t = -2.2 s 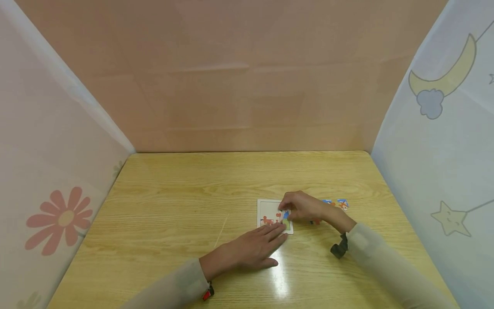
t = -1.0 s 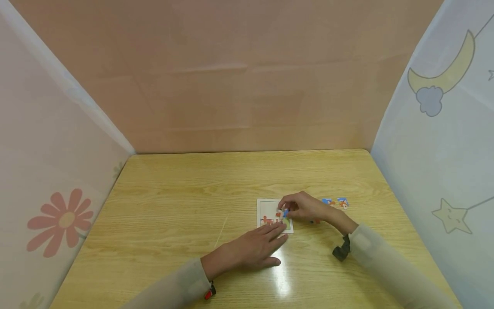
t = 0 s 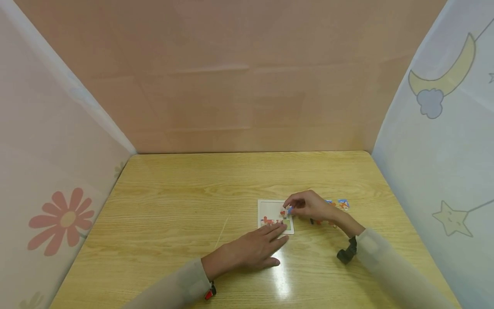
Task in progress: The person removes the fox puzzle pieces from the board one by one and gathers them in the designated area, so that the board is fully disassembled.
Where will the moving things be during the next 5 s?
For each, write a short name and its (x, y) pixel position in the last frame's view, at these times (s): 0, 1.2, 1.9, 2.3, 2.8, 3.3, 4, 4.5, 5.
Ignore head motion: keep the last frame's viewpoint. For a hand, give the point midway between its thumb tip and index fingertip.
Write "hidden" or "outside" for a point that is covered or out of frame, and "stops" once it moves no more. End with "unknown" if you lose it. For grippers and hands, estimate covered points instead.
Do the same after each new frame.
blue, orange and white puzzle piece: (287, 212) (318, 210) (337, 212) (344, 214) (349, 217) stops
right hand: (292, 213) (324, 210) (343, 214) (350, 215) (356, 218) (357, 219) (355, 217) (333, 209) (306, 208)

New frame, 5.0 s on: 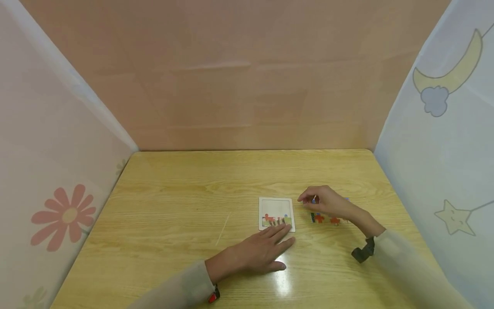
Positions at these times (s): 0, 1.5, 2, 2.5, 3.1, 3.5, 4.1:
right hand: (307, 206) (272, 216) (272, 218) (270, 217) (270, 220) (270, 219) (276, 213)

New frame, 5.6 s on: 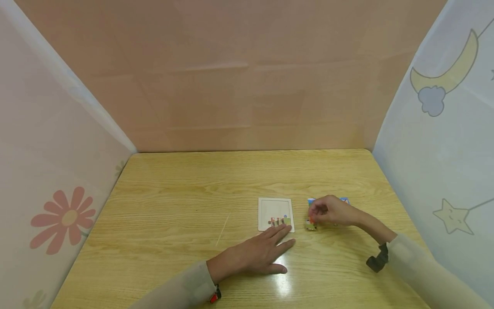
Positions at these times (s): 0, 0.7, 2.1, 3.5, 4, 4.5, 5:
orange and green corner puzzle piece: (311, 224) (319, 229) stops
right hand: (316, 222) (325, 229) (319, 223) (278, 218) (276, 219) stops

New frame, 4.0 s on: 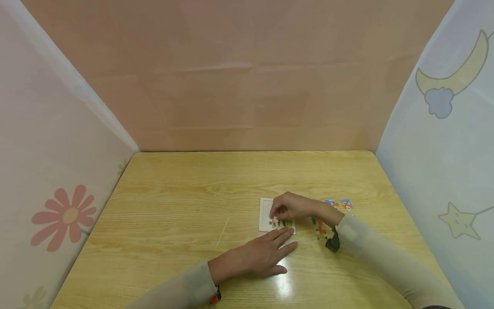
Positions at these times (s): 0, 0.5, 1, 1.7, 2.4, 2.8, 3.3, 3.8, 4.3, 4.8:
dark-striped fox legs puzzle piece: (278, 223) (278, 223) (278, 224) (278, 224) (280, 218) (286, 218) (299, 219) (314, 223) (328, 230) (338, 234)
right hand: (278, 221) (278, 222) (279, 224) (280, 223) (283, 216) (290, 215) (303, 217) (319, 222) (334, 229) (343, 232)

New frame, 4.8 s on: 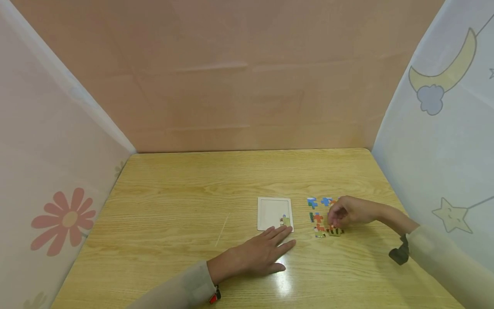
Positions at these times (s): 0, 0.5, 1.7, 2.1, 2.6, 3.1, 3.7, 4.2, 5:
right hand: (340, 229) (340, 230) (316, 217) (299, 213) (291, 216) stops

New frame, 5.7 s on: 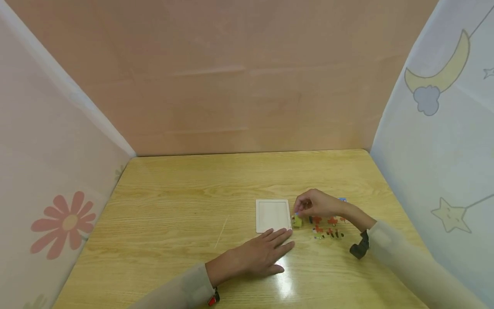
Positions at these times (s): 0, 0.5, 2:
green corner puzzle piece with blue tab: (297, 221) (313, 223) (353, 231)
right hand: (302, 218) (318, 220) (362, 229)

